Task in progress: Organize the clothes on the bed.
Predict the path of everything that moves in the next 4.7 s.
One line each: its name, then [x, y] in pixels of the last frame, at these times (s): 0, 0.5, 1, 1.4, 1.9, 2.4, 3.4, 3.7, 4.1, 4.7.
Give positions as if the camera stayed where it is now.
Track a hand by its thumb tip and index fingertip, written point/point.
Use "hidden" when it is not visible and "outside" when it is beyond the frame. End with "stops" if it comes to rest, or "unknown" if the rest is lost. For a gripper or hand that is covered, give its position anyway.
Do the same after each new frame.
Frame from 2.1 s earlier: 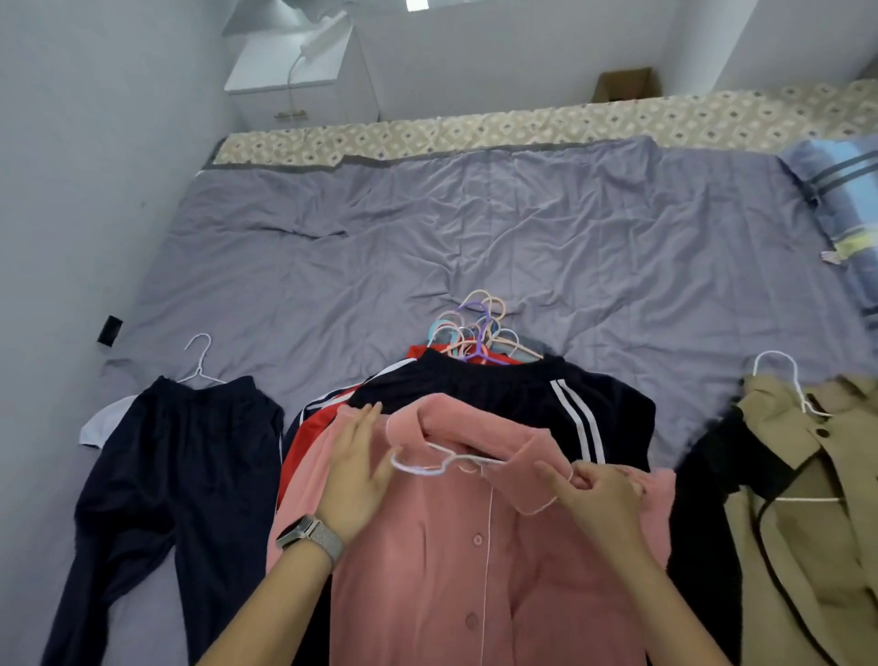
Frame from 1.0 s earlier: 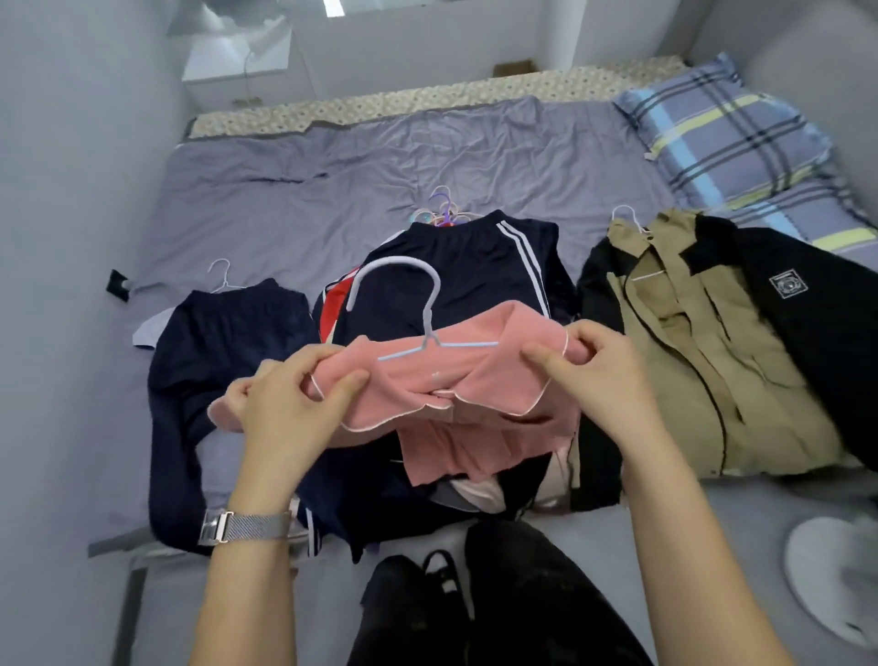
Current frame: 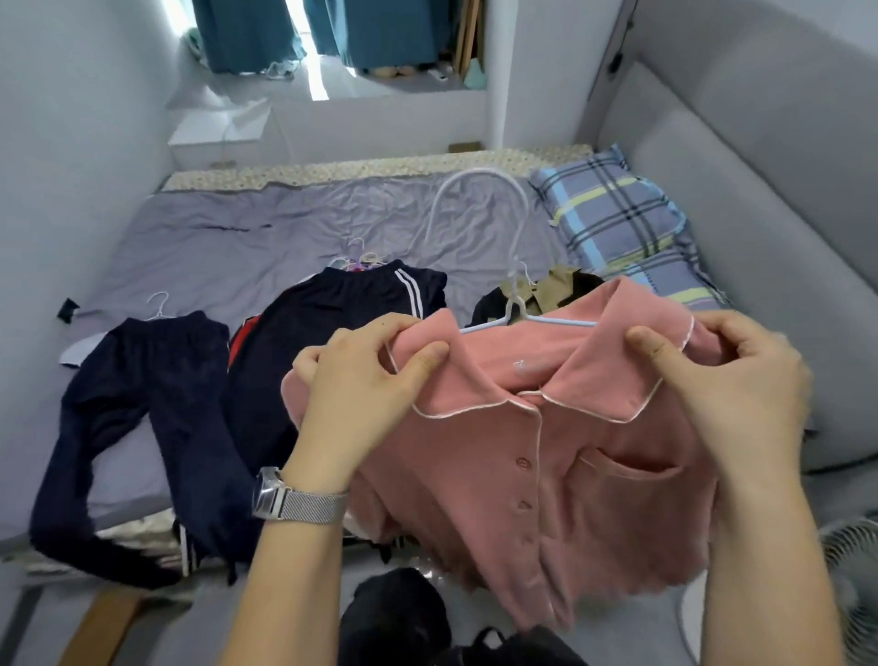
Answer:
pink collared pajama shirt on hanger: [528, 460] [583, 394] [625, 344] [581, 370] [590, 349] stops
navy white-striped track pants on purple hanger: [309, 336] [309, 336] [309, 336] [309, 336] [309, 336] [309, 336] [351, 344] [353, 327] [383, 315] [469, 425]
left hand: [448, 337]/[434, 328] [570, 271]/[563, 267] [641, 216]/[614, 226] [536, 275]/[527, 272] [473, 304]/[464, 300] [371, 323]/[367, 319] [340, 305]/[339, 297] [336, 298]/[328, 283] [370, 289]/[357, 299] [403, 444]/[378, 449]
right hand: [633, 330]/[664, 333] [718, 290]/[736, 306] [739, 202]/[743, 220] [614, 258]/[619, 264] [556, 280]/[548, 270] [439, 301]/[437, 293] [395, 299]/[399, 293] [413, 298]/[399, 295] [485, 307]/[471, 303] [533, 366]/[531, 354]

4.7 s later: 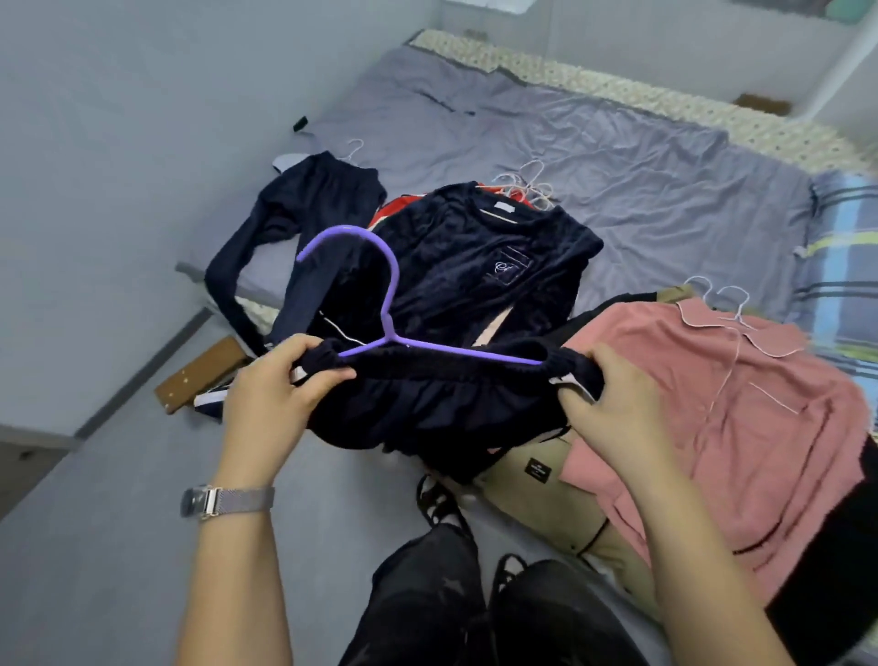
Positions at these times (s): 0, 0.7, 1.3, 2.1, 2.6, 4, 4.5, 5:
navy white-striped track pants on purple hanger: [439, 398] [117, 500] [138, 317] [186, 150] [279, 207] [299, 220] stops
navy velvet pajama top on hanger: [466, 275] [466, 275] [466, 275] [466, 275] [466, 275] [466, 275] [466, 275] [444, 268]
left hand: [355, 371]/[338, 360] outside outside [90, 36]/[96, 41] [242, 120]/[247, 120] [433, 220]/[441, 219] [446, 218]/[452, 210] [432, 197]/[429, 170]
right hand: [565, 389]/[564, 375] [121, 402]/[136, 398] [173, 231]/[169, 228] [210, 61]/[220, 64] [291, 180]/[316, 173] [528, 290]/[541, 286] [555, 230]/[583, 223] [515, 216]/[526, 239]

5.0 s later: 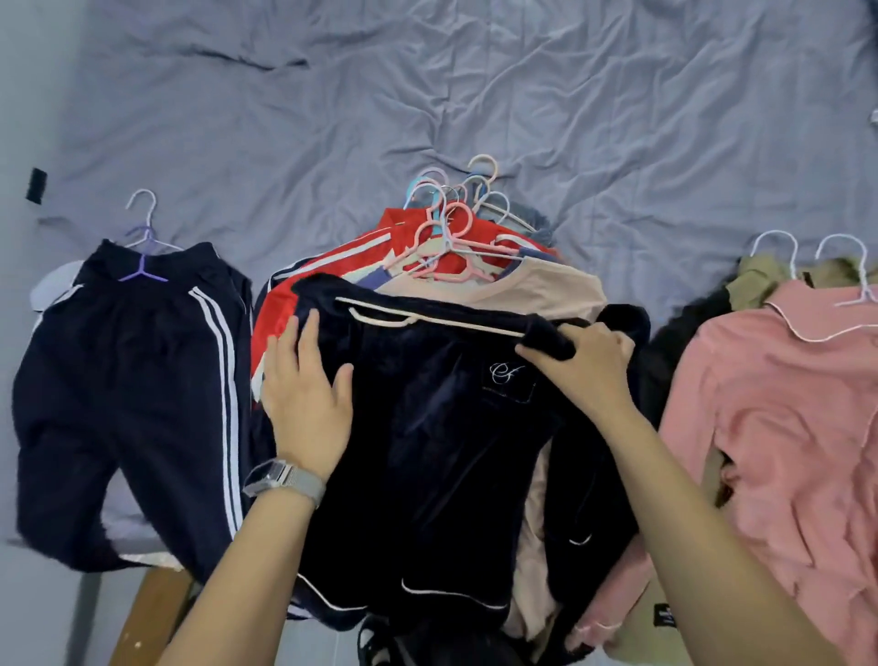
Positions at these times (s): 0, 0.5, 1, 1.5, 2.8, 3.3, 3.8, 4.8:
navy velvet pajama top on hanger: [425, 446] [432, 576] outside outside outside outside outside [858, 506]
left hand: [344, 366]/[310, 315] [324, 478]/[349, 429] outside unknown
right hand: [519, 342]/[549, 361] [713, 521]/[745, 563] unknown

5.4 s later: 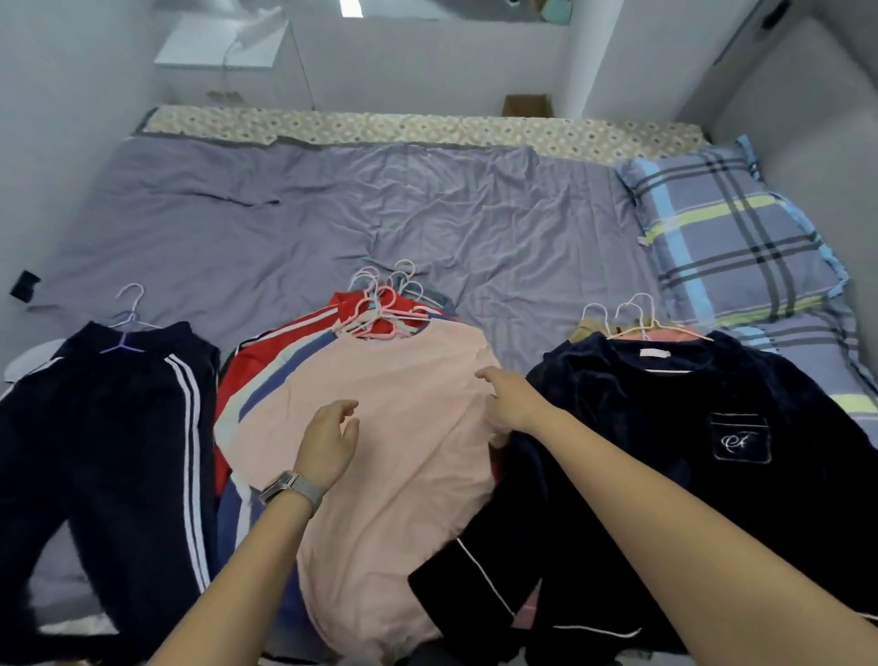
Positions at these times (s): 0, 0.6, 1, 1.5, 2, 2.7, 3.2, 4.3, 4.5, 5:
pale pink T-shirt on white hanger: [391, 460] [391, 460] [388, 422] [392, 437] [409, 523] outside outside outside outside outside
left hand: [353, 420]/[356, 403] [314, 369]/[314, 360] [332, 350]/[336, 355] [327, 369]/[338, 377] [350, 462]/[361, 492] outside unknown
right hand: [494, 397]/[479, 373] [447, 390]/[442, 368] [464, 398]/[459, 375] [491, 388]/[493, 360] [574, 420]/[552, 402] outside outside outside outside outside

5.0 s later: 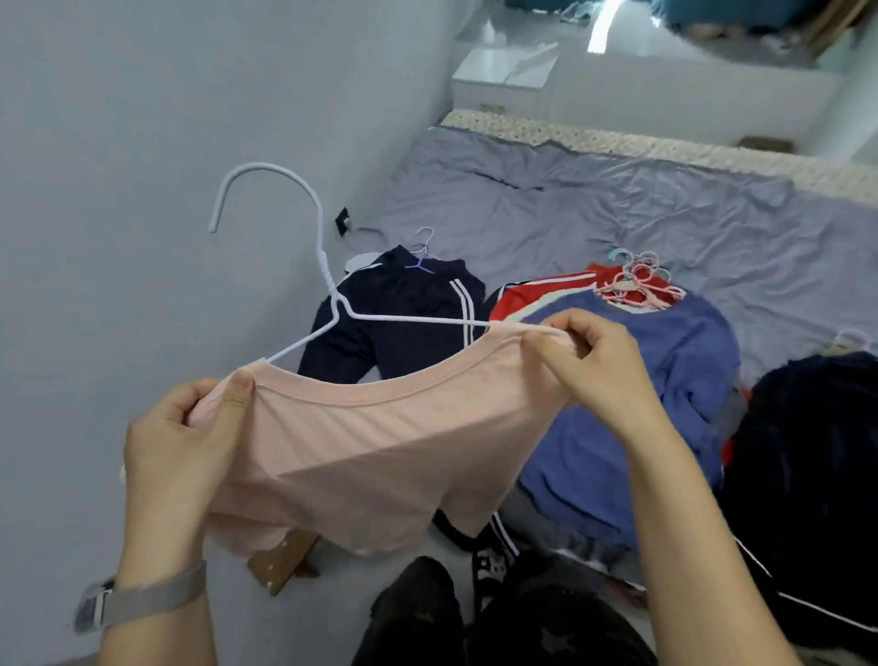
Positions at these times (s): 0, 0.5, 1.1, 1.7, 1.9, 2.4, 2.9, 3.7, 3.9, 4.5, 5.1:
pale pink T-shirt on white hanger: [384, 453] [679, 563] outside outside outside outside outside stops
blue T-shirt on pink hanger: [658, 398] [658, 398] [658, 398] [658, 398] [658, 398] [658, 398] [658, 398] [658, 398] [658, 398] [641, 380] [724, 387]
left hand: [239, 373]/[243, 396] [658, 385]/[639, 404] outside outside outside outside [871, 402]/[856, 390] [630, 347]/[642, 341] [614, 347]/[625, 340] [597, 314]/[588, 302] [700, 290]/[696, 300]
right hand: [532, 332]/[532, 338] outside unknown

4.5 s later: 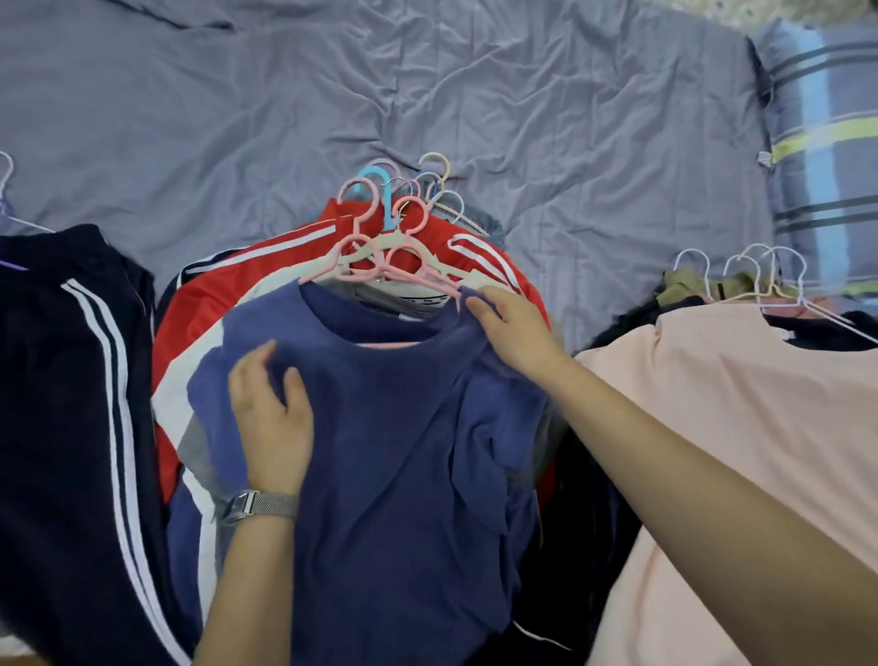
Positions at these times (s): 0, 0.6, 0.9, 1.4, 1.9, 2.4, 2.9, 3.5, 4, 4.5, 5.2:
blue T-shirt on pink hanger: [398, 467] outside outside outside hidden hidden hidden hidden hidden hidden outside
left hand: [288, 374]/[273, 346] [332, 574]/[367, 522] unknown
right hand: [471, 298]/[465, 319] [835, 529]/[818, 537] outside unknown

